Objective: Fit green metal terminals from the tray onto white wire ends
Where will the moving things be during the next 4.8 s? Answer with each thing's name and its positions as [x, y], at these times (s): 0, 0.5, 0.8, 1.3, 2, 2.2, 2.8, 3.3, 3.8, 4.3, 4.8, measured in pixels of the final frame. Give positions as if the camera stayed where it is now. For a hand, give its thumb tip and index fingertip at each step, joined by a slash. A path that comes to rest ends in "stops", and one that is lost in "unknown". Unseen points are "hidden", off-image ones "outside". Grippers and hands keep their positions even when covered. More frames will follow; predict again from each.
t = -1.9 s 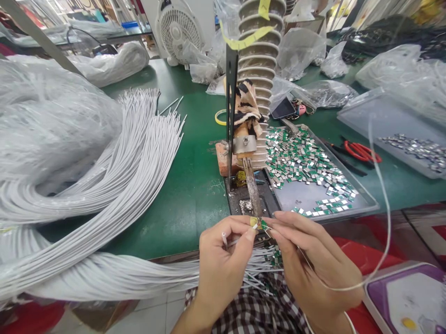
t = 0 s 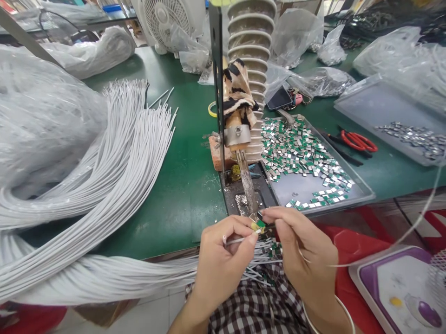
thin silver solder wire: [390, 248] [400, 240] [355, 257] [396, 261] [375, 262] [379, 257] [373, 237] [359, 179] [379, 235] [389, 240] [381, 238]
green metal terminal: hidden hidden hidden hidden hidden hidden hidden hidden [273, 218] [265, 226] [263, 226]
white wire: hidden [191, 270] [222, 283] [262, 261] [266, 247] [267, 246] [267, 249] [258, 250] [254, 234] [242, 239] [236, 239]
left hand: [253, 234]/[258, 246] [206, 241]/[222, 258] [205, 277]/[227, 269] [262, 259]/[262, 266] [255, 243]/[260, 268] [258, 243]/[262, 264] [264, 246]/[265, 258] [260, 247]/[258, 258] [255, 233]/[260, 243] [254, 230]/[257, 241] [247, 227]/[251, 241]
right hand: [277, 223]/[265, 217] [255, 270]/[255, 266] [239, 284]/[229, 271] [275, 261]/[266, 264] [272, 247]/[268, 246] [274, 244]/[267, 248] [274, 244]/[275, 264] [316, 171]/[312, 169] [278, 213]/[270, 214] [270, 224]/[259, 222] [278, 226]/[269, 224]

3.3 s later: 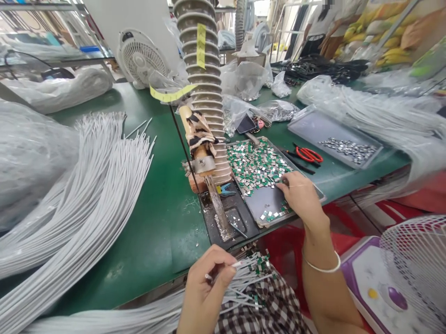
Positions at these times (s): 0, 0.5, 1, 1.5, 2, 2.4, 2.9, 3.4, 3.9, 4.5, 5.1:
thin silver solder wire: [310, 186] [319, 229] [320, 232] [313, 231] [311, 231] [317, 229] [316, 232] [324, 223] [309, 221] [306, 226] [326, 263]
green metal terminal: hidden [246, 231] [239, 239] [236, 240] [234, 242] [236, 240] [235, 244] [236, 240] [229, 233] [230, 236] hidden
white wire: [236, 264] [231, 249] [221, 256] [214, 257] [212, 258] [213, 257] [212, 259] [218, 258] [211, 251] [213, 254] hidden
left hand: [236, 261]/[236, 273] [231, 248]/[237, 257] [231, 245]/[234, 255] [223, 244]/[227, 256] [222, 244]/[226, 257] [222, 244]/[226, 256] [222, 246]/[225, 259] [229, 248]/[234, 260] [224, 240]/[223, 253] [225, 245]/[223, 259] [239, 269]/[252, 260]
right hand: [280, 182]/[277, 181] [249, 225]/[243, 227] [243, 236]/[233, 236] [249, 237]/[240, 236] [246, 238]/[236, 236] [253, 232]/[243, 234] [263, 238]/[252, 241] [244, 241]/[236, 242] [244, 235]/[237, 232] [250, 242]/[243, 239] [251, 267]/[245, 272]

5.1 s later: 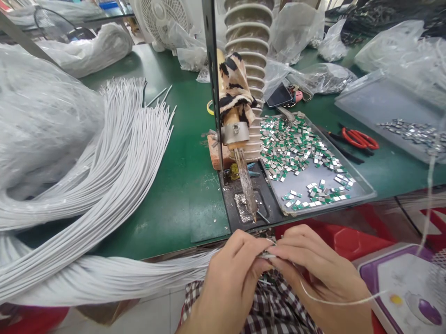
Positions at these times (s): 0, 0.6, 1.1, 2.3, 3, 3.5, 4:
thin silver solder wire: [397, 281] [373, 228] [387, 158] [346, 200] [328, 188] [360, 209] [360, 211]
green metal terminal: hidden hidden [294, 195] [261, 223] [263, 226] [253, 218] [254, 219]
white wire: [265, 256] [263, 249] [256, 244] [233, 236] [237, 238] [230, 234] [232, 235]
left hand: [261, 255]/[277, 249] [259, 249]/[262, 259] [251, 241]/[258, 250] [245, 225]/[251, 238] [250, 232]/[257, 240] [246, 226]/[246, 239] [248, 228]/[245, 241]
right hand: [276, 256]/[272, 263] [272, 248]/[263, 253] [291, 199]/[289, 202] [278, 230]/[267, 225] [274, 224]/[265, 229] [274, 232]/[264, 227] [273, 235]/[264, 230]

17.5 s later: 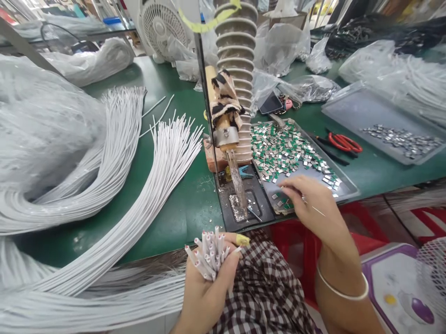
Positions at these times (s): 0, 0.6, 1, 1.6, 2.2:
thin silver solder wire: [315, 209] [294, 263] [286, 227] [303, 255] [299, 269]
green metal terminal: hidden [249, 227] [251, 228] [252, 223] [251, 216]
bunch of white wires: [143, 302] [142, 292] [137, 296] [135, 295] [133, 291]
left hand: [233, 246]/[241, 258] [237, 232]/[244, 240] [236, 230]/[241, 241] [238, 223]/[242, 233] [237, 221]/[242, 232]
right hand: [284, 190]/[278, 193] [251, 234]/[253, 233] [293, 220]/[268, 215] [269, 226]/[267, 224] [261, 231]/[257, 225]

